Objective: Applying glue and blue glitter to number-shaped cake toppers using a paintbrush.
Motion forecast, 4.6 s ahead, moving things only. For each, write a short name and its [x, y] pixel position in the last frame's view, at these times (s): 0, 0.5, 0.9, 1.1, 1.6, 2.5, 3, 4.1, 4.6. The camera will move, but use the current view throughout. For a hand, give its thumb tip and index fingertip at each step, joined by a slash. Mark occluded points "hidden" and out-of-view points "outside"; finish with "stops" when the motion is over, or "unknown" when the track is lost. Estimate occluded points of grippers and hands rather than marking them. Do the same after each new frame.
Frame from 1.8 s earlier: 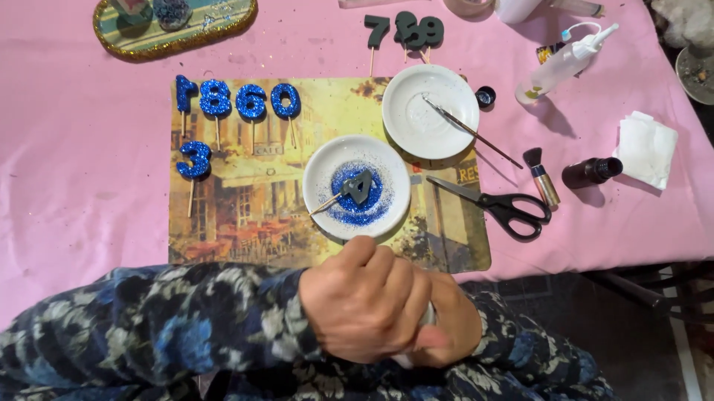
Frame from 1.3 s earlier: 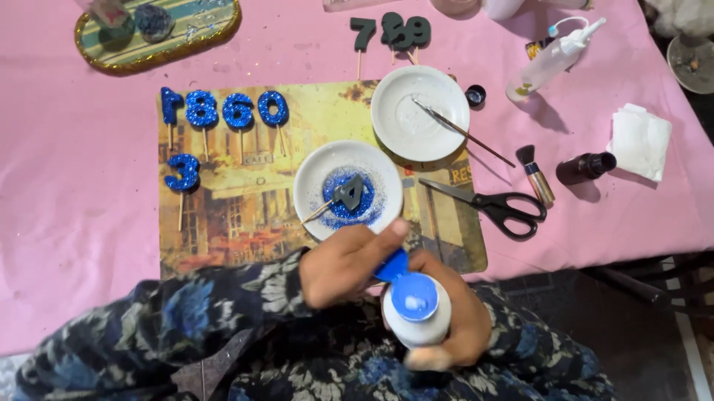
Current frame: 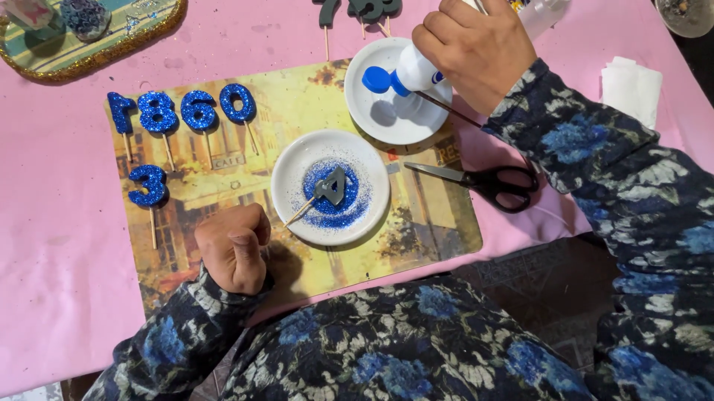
white glue bottle with blue cap: [430, 56] [431, 57] [451, 62] [457, 64] [497, 81] [391, 299] [653, 23] [570, 66] [570, 66]
thin brown paintbrush: [452, 110] [452, 110] [452, 110] [452, 110] [452, 110] [452, 110] [452, 110] [452, 110] [425, 123]
left hand: [238, 235]/[263, 252] [241, 235]/[264, 251] [239, 235]/[264, 252] [239, 235]/[264, 253] [246, 235]/[268, 250] [394, 328]/[385, 233] [273, 248]/[246, 217] outside [263, 250]/[255, 240]
right hand: [436, 30]/[429, 36] [437, 30]/[433, 41] [465, 78]/[441, 31] [453, 102]/[450, 40] [514, 73]/[461, 105] [413, 307]/[386, 269] [608, 41]/[607, 15] [480, 152]/[484, 117] [470, 148]/[465, 126]

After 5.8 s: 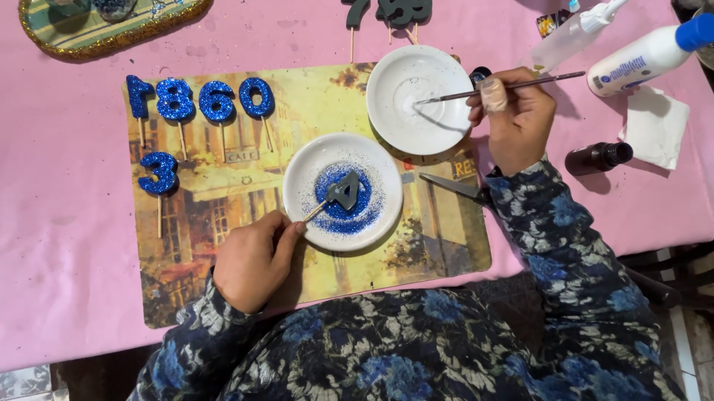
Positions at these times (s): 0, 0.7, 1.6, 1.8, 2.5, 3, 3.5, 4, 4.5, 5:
thin brown paintbrush: [501, 88] [492, 86] [495, 98] [493, 101] [448, 190] [454, 182] [442, 200] [431, 199] [426, 200] [423, 202]
dark gray number 4 topper: [344, 192] [341, 184] [364, 185] [364, 184] [370, 194] [368, 197] [367, 191] [365, 190] stops
left hand: [300, 227]/[288, 238] [323, 236]/[317, 265] [342, 243]/[355, 263] [344, 244]/[357, 264] [353, 260]/[359, 279] [348, 258]/[355, 279] [348, 255]/[354, 275] stops
right hand: [484, 85]/[484, 88] [475, 83]/[472, 90] [509, 89]/[498, 102] [511, 92]/[503, 111] [466, 229]/[455, 204] [454, 216]/[448, 196] [457, 259]/[438, 209] [430, 226]/[425, 216] [428, 226]/[424, 220] [428, 227]/[422, 221]

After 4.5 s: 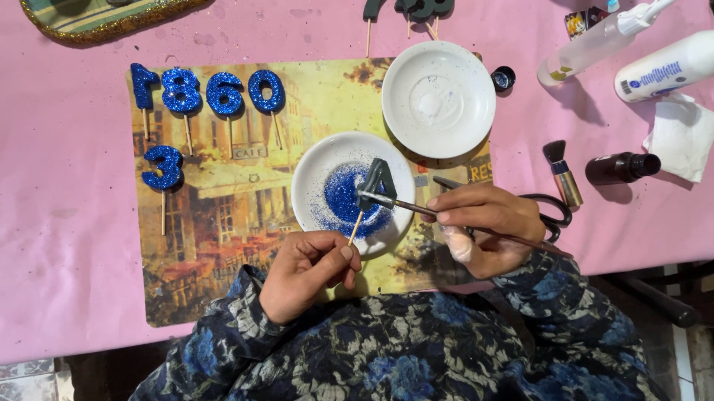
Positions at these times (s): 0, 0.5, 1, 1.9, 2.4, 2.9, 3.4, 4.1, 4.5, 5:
thin brown paintbrush: [465, 223] [461, 225] [467, 220] [473, 216] [540, 168] [523, 109] [520, 100] [525, 108] [503, 225] [493, 222]
dark gray number 4 topper: [377, 186] [377, 186] [378, 188] [373, 183] [367, 182] [358, 183] [365, 189] [361, 189] [371, 195] [370, 196]
right hand: [446, 227]/[441, 220] [445, 228]/[438, 221] [444, 221]/[443, 216] [444, 227]/[446, 216] [525, 188]/[531, 152] [498, 101]/[501, 99] [522, 86]/[509, 104] [542, 105]/[521, 101] [477, 252]/[472, 213] [468, 233]/[459, 216]

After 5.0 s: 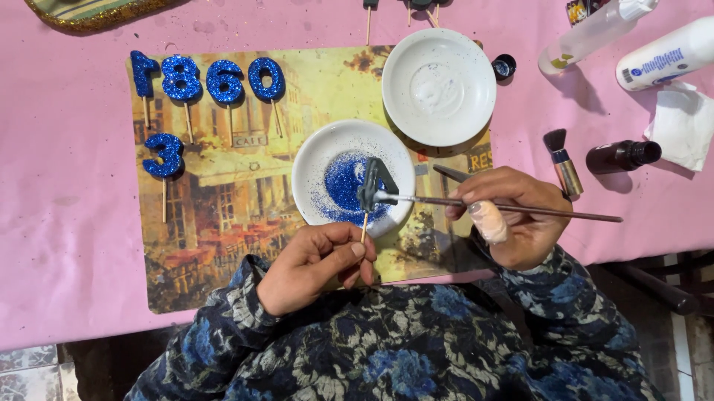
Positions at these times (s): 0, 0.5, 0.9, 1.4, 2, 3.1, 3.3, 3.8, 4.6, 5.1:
thin brown paintbrush: [499, 207] [502, 207] [510, 200] [511, 190] [499, 188] [497, 177] [498, 177] [507, 173] [491, 170] [492, 172]
dark gray number 4 topper: [376, 185] [376, 186] [377, 189] [380, 193] [378, 191] [385, 198] [385, 198] [383, 197] [376, 189] [373, 186]
right hand: [474, 218]/[465, 203] [474, 218]/[466, 207] [485, 210]/[475, 200] [484, 201]/[477, 192] [547, 188]/[474, 184] [487, 190]/[472, 174] [486, 184]/[475, 173] [488, 177]/[480, 171] [482, 164]/[476, 175] [484, 163]/[477, 174]

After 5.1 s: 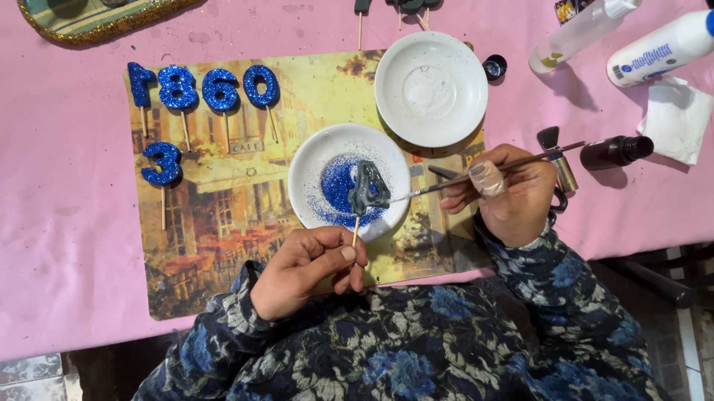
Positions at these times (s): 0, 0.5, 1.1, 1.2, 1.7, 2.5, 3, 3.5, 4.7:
thin brown paintbrush: [485, 173] [482, 167] [471, 175] [475, 179] [477, 168] [479, 162] [490, 170] [472, 180] [470, 178]
dark gray number 4 topper: [367, 188] [367, 188] [366, 188] [366, 188] [375, 192] [379, 197] [372, 193] stops
right hand: [477, 163]/[471, 174] [474, 159]/[465, 169] [461, 167]/[454, 178] [467, 169]/[461, 181] [464, 160]/[457, 170] [471, 153]/[462, 161] [484, 160]/[475, 169] [461, 169]/[458, 179] [459, 169]/[455, 178]

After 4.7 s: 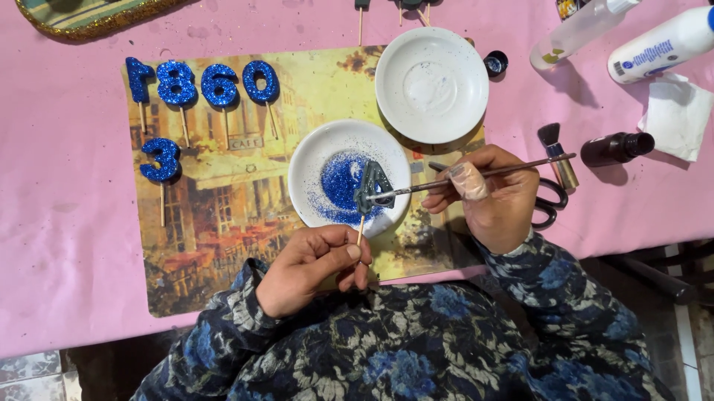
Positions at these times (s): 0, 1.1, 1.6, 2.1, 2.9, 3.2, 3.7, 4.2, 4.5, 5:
thin brown paintbrush: [471, 176] [477, 207] [468, 200] [473, 195] [531, 139] [505, 107] [495, 109] stops
dark gray number 4 topper: [374, 188] [372, 187] [373, 189] [372, 190] [363, 182] [358, 185] stops
small dark brown bottle: [616, 149] [616, 149] [616, 149] [616, 149] [616, 149] [616, 149] [616, 149] [621, 152] [627, 158] [421, 191]
left hand: [360, 252]/[373, 264] [359, 250]/[371, 261] [360, 250]/[374, 262] [359, 251]/[374, 262] [352, 243]/[365, 255] [346, 246]/[358, 258] [342, 246]/[356, 259] [346, 246]/[357, 259] [346, 246]/[357, 256] [346, 241]/[356, 252]
right hand: [461, 167]/[456, 176] [445, 203]/[445, 202] [432, 196]/[433, 196] [497, 189]/[441, 186] [523, 128]/[520, 136] [493, 95]/[488, 98] [569, 127]/[560, 110] [584, 146]/[644, 121] [611, 140]/[643, 134] [432, 209]/[428, 161]

